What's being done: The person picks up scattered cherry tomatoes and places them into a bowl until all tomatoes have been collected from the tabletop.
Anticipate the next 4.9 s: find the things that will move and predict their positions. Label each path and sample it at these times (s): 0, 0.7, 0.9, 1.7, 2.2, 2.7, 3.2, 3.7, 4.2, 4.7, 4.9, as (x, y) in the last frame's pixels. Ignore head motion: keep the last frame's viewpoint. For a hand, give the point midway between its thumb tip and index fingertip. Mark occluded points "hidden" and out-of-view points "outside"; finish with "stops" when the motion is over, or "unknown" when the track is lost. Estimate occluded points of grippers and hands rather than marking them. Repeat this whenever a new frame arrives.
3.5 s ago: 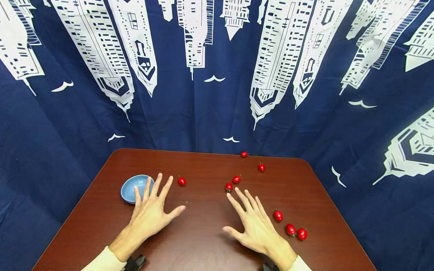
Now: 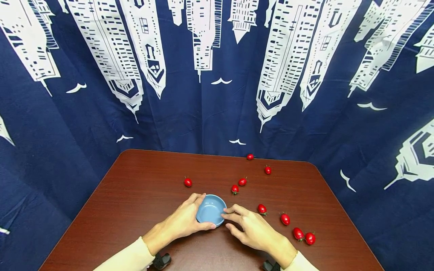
red cherry tomato: (310, 239) (310, 239) (310, 239) (310, 239) (310, 239) (311, 235) (305, 222) (277, 213) (247, 206) (222, 206) (215, 205)
right hand: (228, 220) (243, 218) (258, 216) (299, 225) (304, 232) (310, 236) (303, 222) (276, 215) (248, 209) (224, 208) (217, 208)

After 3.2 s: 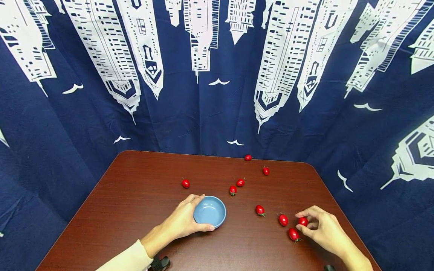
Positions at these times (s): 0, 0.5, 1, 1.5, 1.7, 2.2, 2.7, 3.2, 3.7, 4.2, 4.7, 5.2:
red cherry tomato: (303, 222) (275, 214) (245, 207) (220, 207) (213, 206) (208, 207) (207, 213) (207, 217) stops
right hand: (300, 222) (274, 216) (246, 209) (222, 209) (215, 209) (210, 208) (209, 208) (215, 207) (226, 207) (243, 208) (269, 213) (290, 227)

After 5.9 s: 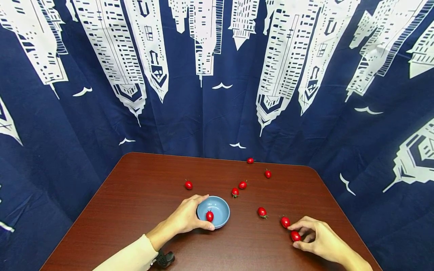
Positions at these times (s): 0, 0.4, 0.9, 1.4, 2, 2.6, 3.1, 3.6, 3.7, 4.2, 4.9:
red cherry tomato: (296, 236) (296, 236) (297, 235) (291, 226) (264, 215) (233, 204) (216, 202) (211, 207) (212, 207) (219, 216) (219, 216)
right hand: (295, 237) (296, 238) (297, 235) (290, 227) (265, 216) (236, 205) (219, 204) (214, 206) (214, 205) (218, 205) (225, 205)

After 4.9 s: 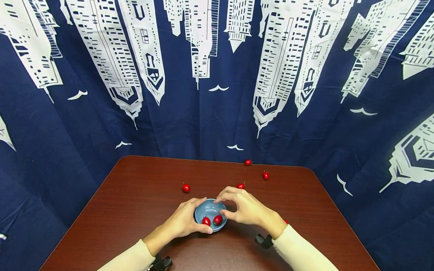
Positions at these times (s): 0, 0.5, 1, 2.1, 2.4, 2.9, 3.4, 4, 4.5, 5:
red cherry tomato: (282, 224) (282, 224) (282, 224) (282, 224) (279, 221) (277, 218) (270, 212) (258, 206) (243, 202) (226, 201)
right hand: (223, 208) (236, 208) (257, 210) (279, 224) (281, 224) (278, 221) (271, 214) (258, 208) (243, 204) (227, 204)

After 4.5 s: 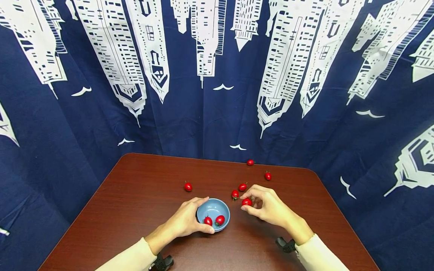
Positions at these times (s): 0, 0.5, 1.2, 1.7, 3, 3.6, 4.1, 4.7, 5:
red cherry tomato: (247, 202) (229, 201) (214, 205) (213, 207) (214, 211) stops
right hand: (246, 205) (230, 204) (216, 206) (215, 206) (228, 205) (242, 205) (254, 211) (261, 217) (263, 216)

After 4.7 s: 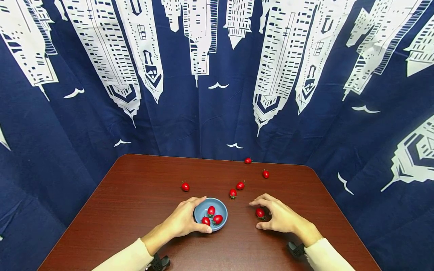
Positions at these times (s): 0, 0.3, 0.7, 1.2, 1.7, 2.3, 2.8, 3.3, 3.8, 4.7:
red cherry tomato: (260, 213) (260, 213) (260, 213) (258, 211) (253, 209) (245, 207) (235, 206) (222, 205) (218, 205) (215, 214)
right hand: (258, 215) (261, 215) (261, 214) (259, 213) (255, 211) (246, 210) (236, 209) (223, 207) (220, 207) (221, 204)

